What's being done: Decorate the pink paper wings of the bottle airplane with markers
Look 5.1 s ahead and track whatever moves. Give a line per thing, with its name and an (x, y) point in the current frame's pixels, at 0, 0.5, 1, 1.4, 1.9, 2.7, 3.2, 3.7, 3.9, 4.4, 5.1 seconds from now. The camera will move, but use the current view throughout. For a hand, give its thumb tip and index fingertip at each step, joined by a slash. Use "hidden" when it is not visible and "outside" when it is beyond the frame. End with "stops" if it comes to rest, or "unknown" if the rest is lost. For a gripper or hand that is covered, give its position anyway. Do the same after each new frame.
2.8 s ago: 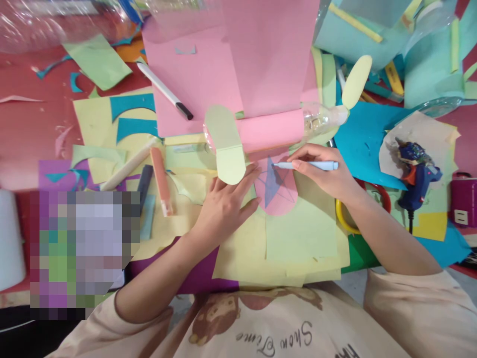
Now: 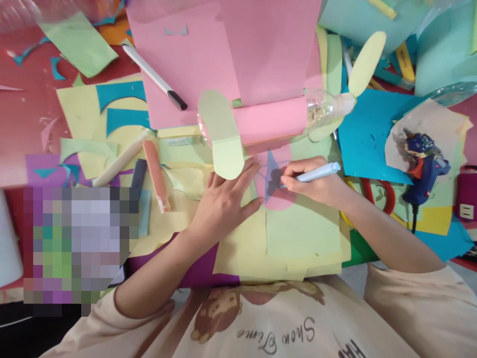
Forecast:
light blue marker: (312, 175) (312, 173) (313, 174) (314, 174) (311, 174) (312, 172) (313, 172) (312, 174) (319, 168) (313, 173) (318, 170)
right hand: (280, 180)/(293, 189) (281, 179)/(295, 188) (283, 180)/(294, 188) (279, 177)/(289, 185) (285, 182)/(296, 190) (285, 181)/(300, 189) (285, 175)/(296, 185) (288, 183)/(304, 189) (285, 173)/(297, 186) (281, 173)/(291, 184) (284, 173)/(293, 185)

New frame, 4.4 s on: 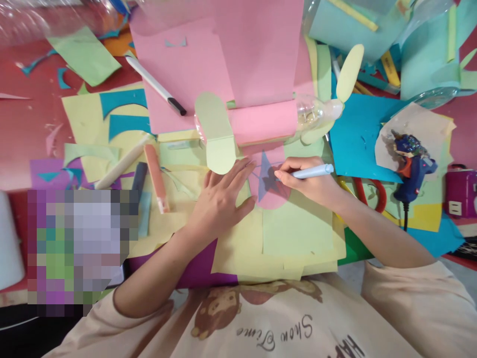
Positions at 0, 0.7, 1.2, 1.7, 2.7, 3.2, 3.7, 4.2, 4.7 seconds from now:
right hand: (276, 174)/(286, 184) (278, 174)/(288, 185) (278, 176)/(289, 187) (282, 186)/(298, 190) (277, 172)/(288, 184) (279, 172)/(288, 182) (281, 175)/(289, 184) (281, 181)/(291, 188) (283, 187)/(295, 191)

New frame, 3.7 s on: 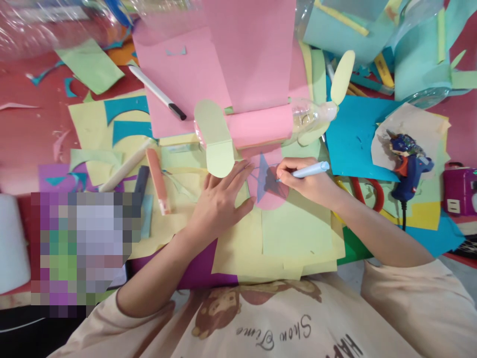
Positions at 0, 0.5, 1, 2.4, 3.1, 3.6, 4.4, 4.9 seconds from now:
right hand: (278, 176)/(286, 185) (279, 182)/(289, 189) (281, 187)/(292, 192) (280, 182)/(292, 188) (282, 187)/(295, 192) (283, 187)/(296, 191) (278, 170)/(281, 170) (278, 171)/(279, 171)

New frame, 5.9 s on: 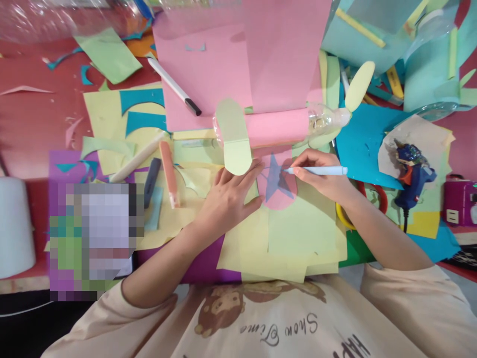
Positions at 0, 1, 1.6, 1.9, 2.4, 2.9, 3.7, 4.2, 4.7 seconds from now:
right hand: (290, 170)/(294, 174) (288, 175)/(293, 179) (289, 175)/(295, 178) (290, 169)/(293, 171) (291, 180)/(297, 183) (290, 172)/(296, 175) (291, 176)/(298, 178) (291, 168)/(297, 172) (291, 169)/(296, 173)

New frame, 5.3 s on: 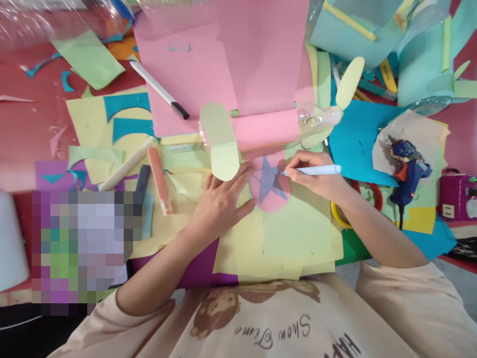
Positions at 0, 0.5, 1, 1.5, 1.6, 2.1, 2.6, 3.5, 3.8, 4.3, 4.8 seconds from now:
right hand: (285, 174)/(292, 178) (285, 168)/(291, 173) (285, 169)/(292, 174) (285, 171)/(292, 175) (285, 173)/(293, 177) (286, 168)/(292, 172) (286, 169)/(293, 174) (287, 168)/(294, 173) (288, 166)/(294, 172) stops

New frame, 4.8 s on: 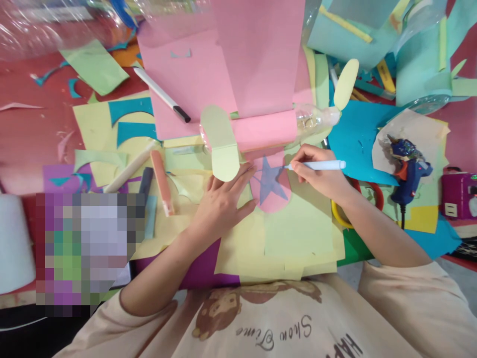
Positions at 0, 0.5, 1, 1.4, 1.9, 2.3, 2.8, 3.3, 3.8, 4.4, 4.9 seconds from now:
light blue marker: (316, 165) (314, 167) (303, 180) (287, 185) (286, 185) (286, 185) (285, 185) (288, 183) stops
left hand: (252, 196)/(254, 168) (252, 196)/(254, 168) (258, 201)/(261, 178) (254, 198)/(262, 191) stops
right hand: (290, 166)/(296, 172) (288, 168)/(295, 174) (281, 183)/(276, 180) (274, 193)/(269, 187) (274, 191)/(268, 186) (275, 190)/(267, 186) (275, 192)/(265, 185) (276, 190)/(268, 185) (276, 189)/(267, 183) (276, 189)/(270, 186) (277, 188)/(272, 186)

